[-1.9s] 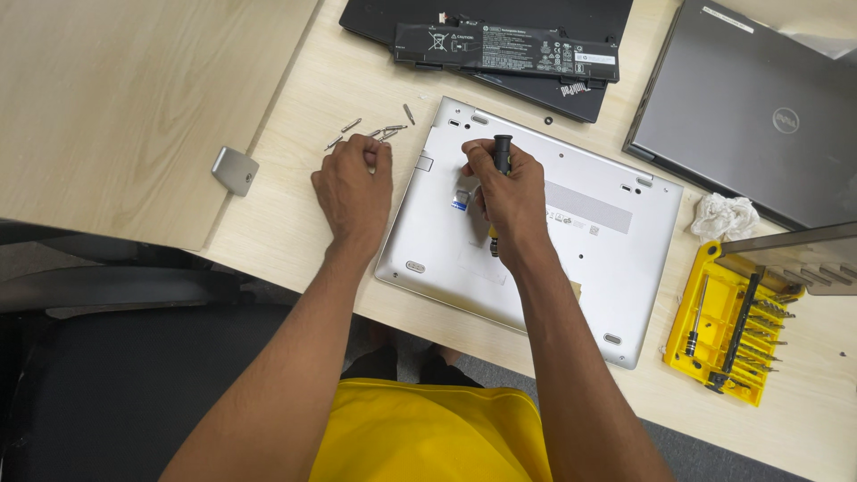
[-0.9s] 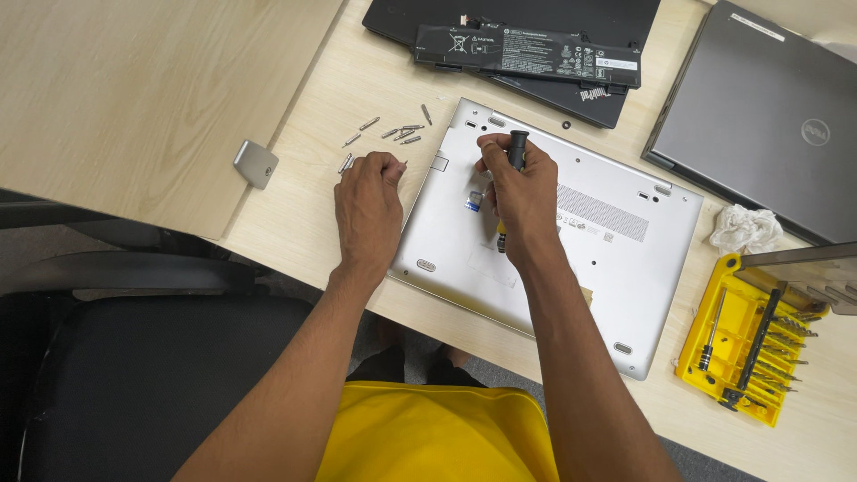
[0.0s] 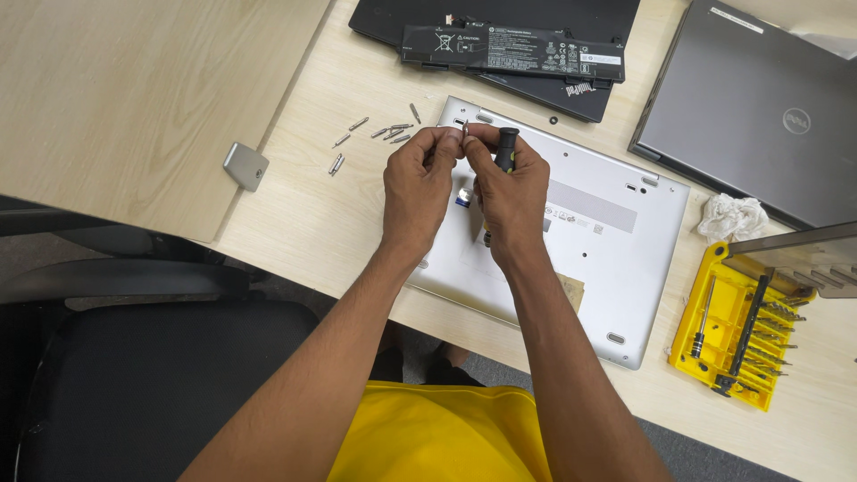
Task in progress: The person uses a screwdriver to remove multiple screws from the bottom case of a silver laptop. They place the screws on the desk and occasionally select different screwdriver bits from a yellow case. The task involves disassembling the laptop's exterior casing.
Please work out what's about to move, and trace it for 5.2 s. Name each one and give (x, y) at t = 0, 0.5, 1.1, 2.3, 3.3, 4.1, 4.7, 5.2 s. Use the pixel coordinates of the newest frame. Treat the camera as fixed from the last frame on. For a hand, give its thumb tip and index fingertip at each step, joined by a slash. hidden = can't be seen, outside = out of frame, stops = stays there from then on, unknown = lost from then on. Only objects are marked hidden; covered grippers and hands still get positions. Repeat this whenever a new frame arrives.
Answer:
yellow and black screwdriver: (499, 185) (504, 191) (517, 195) (572, 155) (646, 124) (627, 108) (624, 101) (629, 99)
small metal screwdriver bit: (465, 129) (472, 130) (478, 133) (504, 135) (588, 137) stops
left hand: (454, 134)/(466, 146) (471, 139)/(469, 140) (482, 144)/(481, 141) (499, 134)/(499, 131) (540, 165)/(542, 165) stops
right hand: (468, 140)/(464, 136) (478, 148)/(474, 139) (488, 151)/(488, 149) (614, 138)/(571, 157) (650, 112)/(647, 118) (621, 101)/(641, 80) (624, 91)/(671, 39) (647, 77)/(672, 61)

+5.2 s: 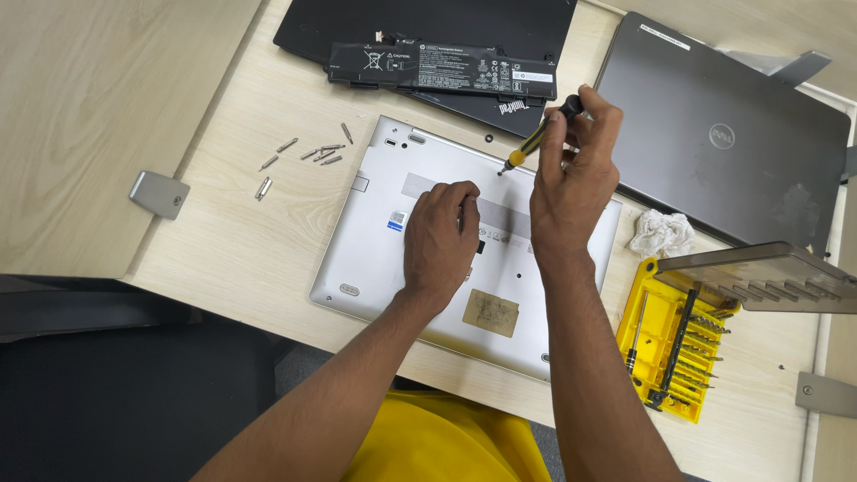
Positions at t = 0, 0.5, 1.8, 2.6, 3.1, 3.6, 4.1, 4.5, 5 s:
yellow and black screwdriver: (541, 134) (542, 135) (544, 139) (569, 171) (489, 175) (421, 177) (411, 161) (421, 157) (426, 154)
small metal screwdriver bit: (502, 171) (501, 172) (502, 174) (496, 174) (414, 193) (347, 202) (318, 209) (306, 210) (306, 203)
left hand: (471, 202)/(472, 198) (471, 202)/(472, 198) (473, 203)/(473, 200) (483, 190)/(475, 161) (423, 205)/(417, 186) (347, 202)/(353, 197) (315, 213)/(315, 211) (305, 215)/(304, 205) (259, 206)/(235, 194)
right hand: (555, 113)/(578, 97) (534, 119)/(566, 118) (548, 117)/(574, 126) (605, 154)/(636, 167) (524, 158)/(551, 164) (453, 158)/(479, 159) (442, 147)/(472, 143) (451, 144)/(481, 140) (457, 139)/(486, 139)

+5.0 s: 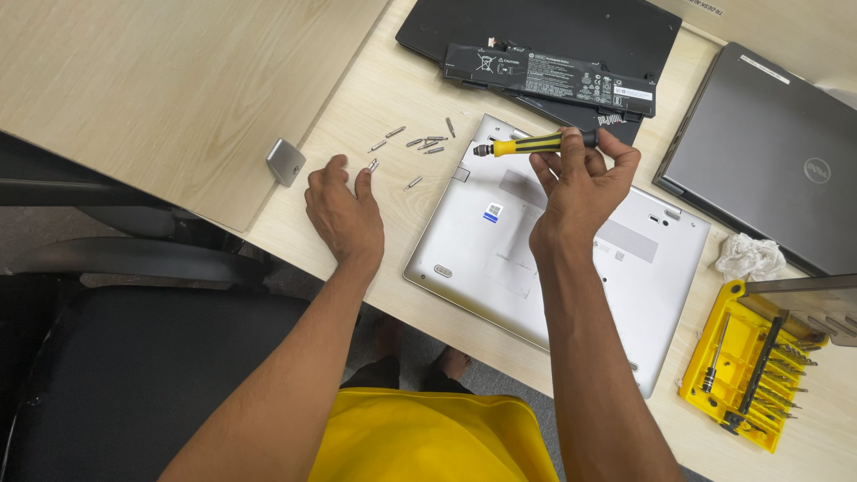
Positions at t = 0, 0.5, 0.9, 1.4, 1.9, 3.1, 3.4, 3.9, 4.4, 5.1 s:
yellow and black screwdriver: (534, 145) (536, 148) (530, 152) (549, 157) (571, 166) (652, 190) (621, 196) (496, 233) (457, 265) (439, 260)
small metal screwdriver bit: (374, 166) (366, 166) (413, 159) (486, 149) (517, 154) (591, 182) (554, 192) (434, 265) (409, 293) (401, 293)
left hand: (365, 176)/(345, 162) (360, 174)/(353, 169) (388, 146)/(397, 135) (485, 150)/(486, 137) (513, 157)/(515, 156) (596, 191)/(599, 179) (558, 222)/(555, 195) (411, 280)/(404, 256) (397, 292)/(397, 260) (394, 291)/(395, 261)
right hand: (571, 133)/(595, 137) (571, 137)/(595, 140) (566, 142)/(589, 143) (586, 153)/(609, 160) (611, 168)/(625, 179) (674, 188)/(705, 196) (640, 195)/(675, 199) (500, 231)/(551, 199) (459, 265)/(500, 241) (440, 263)/(469, 234)

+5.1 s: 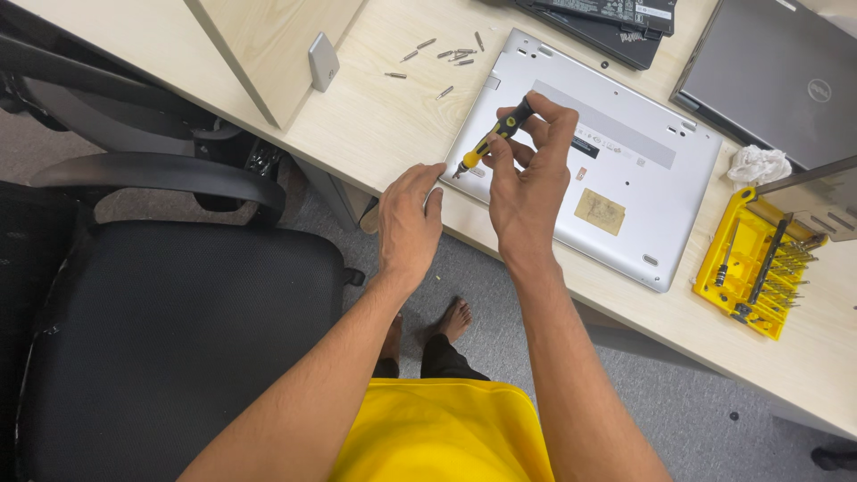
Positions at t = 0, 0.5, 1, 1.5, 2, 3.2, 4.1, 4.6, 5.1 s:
yellow and black screwdriver: (497, 134) (510, 124) (507, 131) (494, 131) (483, 135) (485, 136) (491, 134) (486, 144) (479, 139)
left hand: (438, 193)/(438, 166) (440, 197)/(445, 166) (442, 197)/(440, 167) (438, 196)/(441, 165) (443, 172)/(447, 140) (414, 152)/(433, 121) (422, 180)/(442, 154) (424, 182)/(442, 158) (456, 172)/(460, 159)
right hand: (497, 139)/(528, 104) (510, 128)/(546, 93) (510, 138)/(543, 102) (491, 136)/(518, 100) (474, 134)/(496, 110) (488, 125)/(508, 122) (491, 129)/(514, 115) (477, 140)/(502, 130) (472, 136)/(495, 119)

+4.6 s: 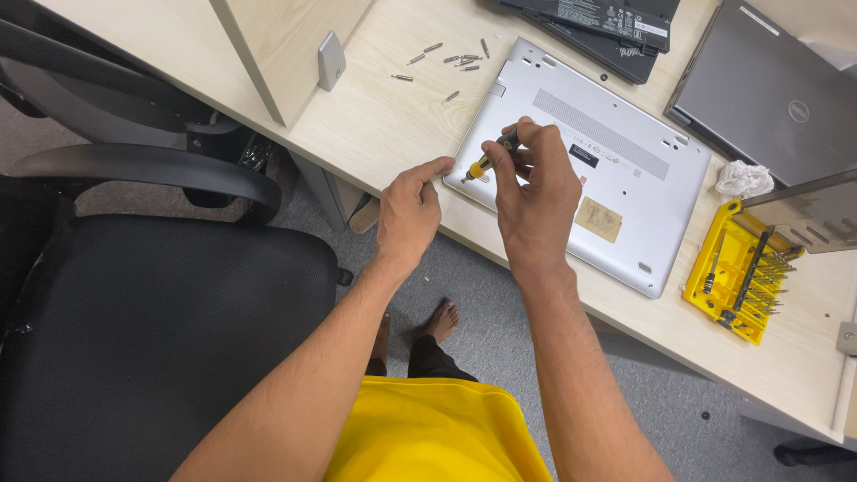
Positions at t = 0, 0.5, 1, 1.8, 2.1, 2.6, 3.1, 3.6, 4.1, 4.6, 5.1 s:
yellow and black screwdriver: (497, 150) (491, 145) (504, 148) (556, 114) (565, 91) (569, 89) (585, 86) (594, 87) (610, 86) (609, 84) (594, 77)
small metal screwdriver bit: (465, 179) hidden hidden (491, 128) (497, 108) (511, 98) (476, 93) (444, 90) stops
small metal screwdriver bit: hidden hidden hidden hidden hidden hidden hidden hidden hidden (470, 79) (534, 75)
left hand: (429, 186)/(447, 162) (463, 177)/(467, 164) (463, 180)/(467, 166) (483, 129)/(481, 126) (483, 112)/(485, 107) (513, 99)/(509, 101) (454, 89)/(451, 92) (441, 94)/(445, 88) (455, 86)/(449, 87) (465, 81)/(466, 83) (530, 73)/(526, 74)
right hand: (487, 147)/(513, 137) (484, 142)/(508, 127) (495, 129)/(529, 130) (580, 93)/(610, 102) (590, 72)/(613, 76) (595, 74)/(616, 77) (614, 77)/(634, 88) (622, 78)/(644, 91) (639, 78)/(661, 90) (636, 75)/(659, 88) (622, 65)/(642, 77)

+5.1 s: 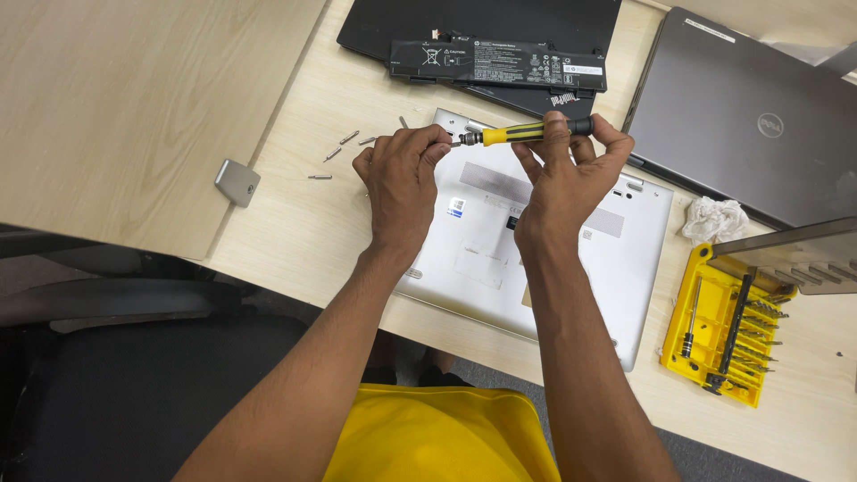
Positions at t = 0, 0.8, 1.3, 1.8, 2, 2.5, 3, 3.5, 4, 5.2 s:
yellow and black screwdriver: (526, 133) (521, 134) (518, 142) (520, 161) (521, 170) (502, 214) (419, 264) (399, 264) (386, 267) (362, 283)
small metal screwdriver bit: (454, 143) (452, 153) (454, 172) (455, 190) (455, 200) (437, 252) (374, 302) (370, 305) (366, 307) (349, 316)
left hand: (447, 145)/(447, 142) (449, 153)/(449, 150) (454, 176)/(456, 173) (448, 200)/(448, 187) (451, 212)/(450, 203) (379, 263)/(386, 246) (367, 305)/(365, 271) (361, 302)/(363, 271) (358, 300)/(364, 271) (341, 281)/(351, 252)
right hand: (554, 118)/(586, 122) (544, 117)/(578, 113) (530, 131)/(571, 110) (531, 153)/(580, 129) (532, 163)/(579, 139) (507, 207)/(558, 172) (418, 262)/(449, 236) (400, 263)/(414, 233) (385, 267)/(393, 237) (363, 265)/(368, 264)

